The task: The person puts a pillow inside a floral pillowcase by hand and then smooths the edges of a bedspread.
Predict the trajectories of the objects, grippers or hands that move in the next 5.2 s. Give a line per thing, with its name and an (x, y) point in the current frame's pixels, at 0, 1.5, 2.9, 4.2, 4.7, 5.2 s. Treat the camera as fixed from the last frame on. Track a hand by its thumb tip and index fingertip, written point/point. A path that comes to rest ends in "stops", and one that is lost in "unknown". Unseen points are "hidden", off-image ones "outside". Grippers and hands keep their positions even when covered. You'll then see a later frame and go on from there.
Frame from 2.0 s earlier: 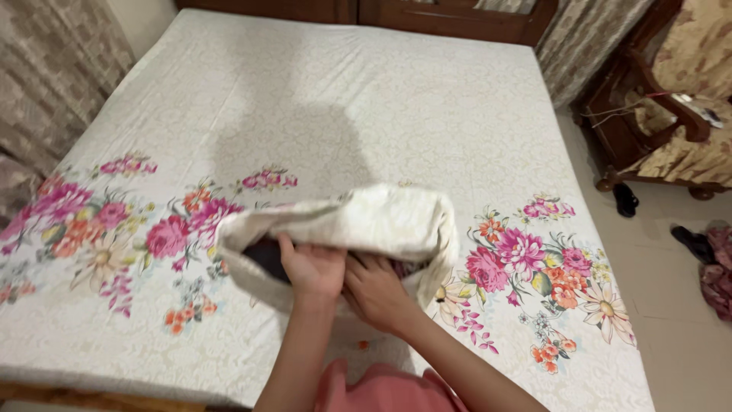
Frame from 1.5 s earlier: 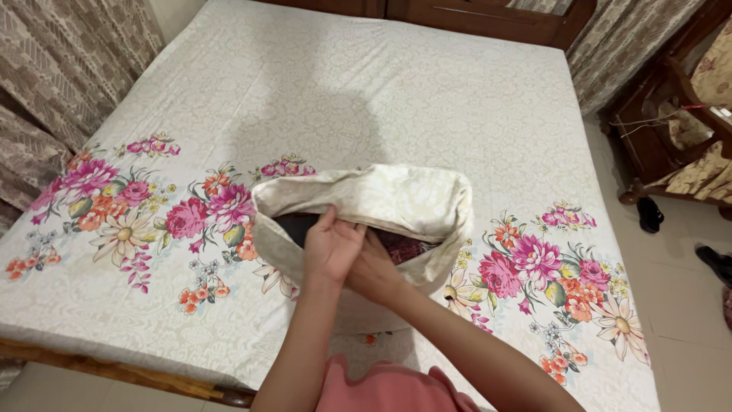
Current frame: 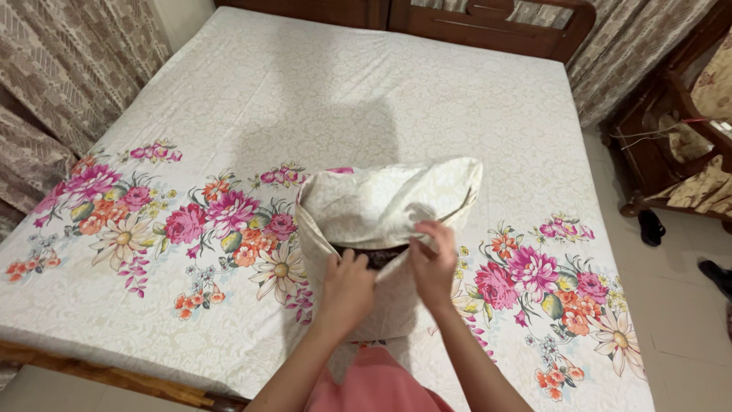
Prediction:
pillow in floral pillowcase: (383, 238) (395, 261) (437, 250) (498, 362) (529, 387) (408, 343)
left hand: (370, 283)/(371, 280) (313, 303)/(318, 298) (398, 250)/(395, 239) (368, 354)/(399, 370) (468, 396)/(463, 377) outside
right hand: (409, 243)/(414, 229) (479, 314)/(467, 278) (568, 198)/(567, 182) (600, 382)/(599, 373) outside outside

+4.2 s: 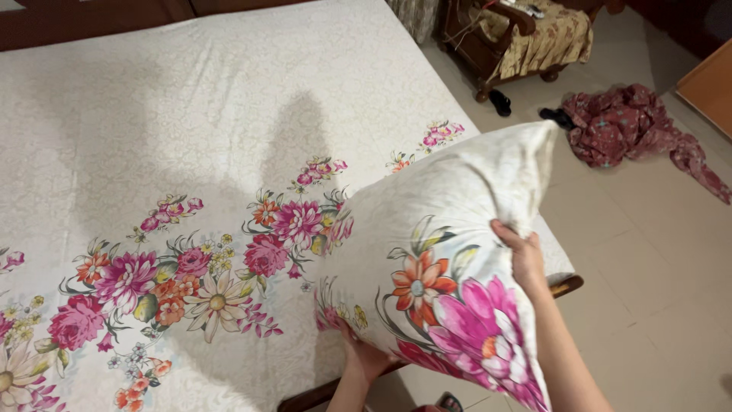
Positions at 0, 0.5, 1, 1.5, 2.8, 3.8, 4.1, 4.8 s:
pillow in floral pillowcase: (440, 263) (471, 267) (367, 294) (246, 383) (138, 336) stops
left hand: (333, 317)/(366, 314) (422, 296)/(412, 285) outside outside outside outside outside (443, 407)/(442, 394)
right hand: (498, 226)/(496, 222) (659, 286)/(616, 281) (545, 353)/(517, 340) outside/(330, 410) (175, 330)/(203, 307) outside outside outside

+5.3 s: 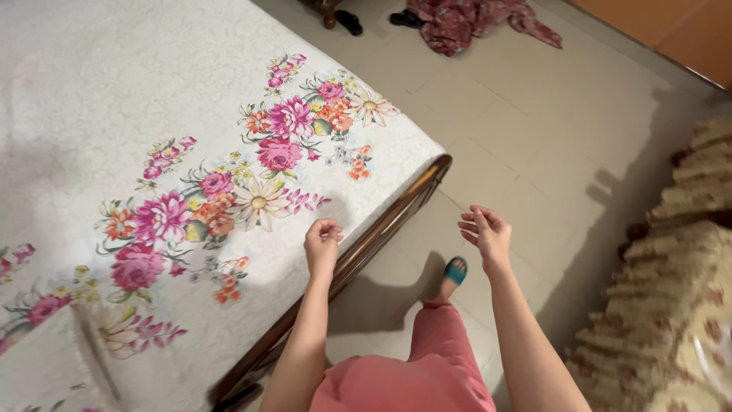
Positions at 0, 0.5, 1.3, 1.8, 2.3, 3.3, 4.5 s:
white floral bedspread: (160, 160) (160, 160) (296, 164) (301, 169) (284, 176) (251, 178) (259, 179)
left hand: (335, 228)/(337, 224) (390, 184)/(388, 189) (414, 187)/(414, 187) (421, 180)/(422, 181) (376, 207)/(375, 204) (346, 234)/(343, 230) (376, 209)/(373, 217)
right hand: (479, 211)/(472, 208) (452, 141)/(448, 145) (443, 158)/(443, 160) (443, 156)/(441, 159) (397, 178)/(385, 179) (379, 204)/(379, 205) (385, 209)/(384, 209)

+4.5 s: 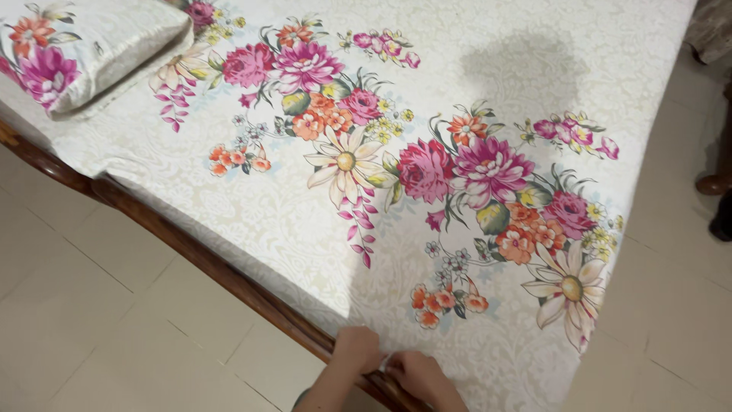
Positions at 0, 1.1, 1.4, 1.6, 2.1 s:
white floral bedspread: (377, 149) (415, 225) (409, 230) (407, 225) (359, 34)
left hand: (384, 354)/(370, 351) (380, 388)/(384, 382) (379, 389)/(384, 389) (386, 393)/(390, 387) (333, 347)/(331, 337)
right hand: (391, 372)/(392, 369) outside outside outside (531, 402)/(537, 374)

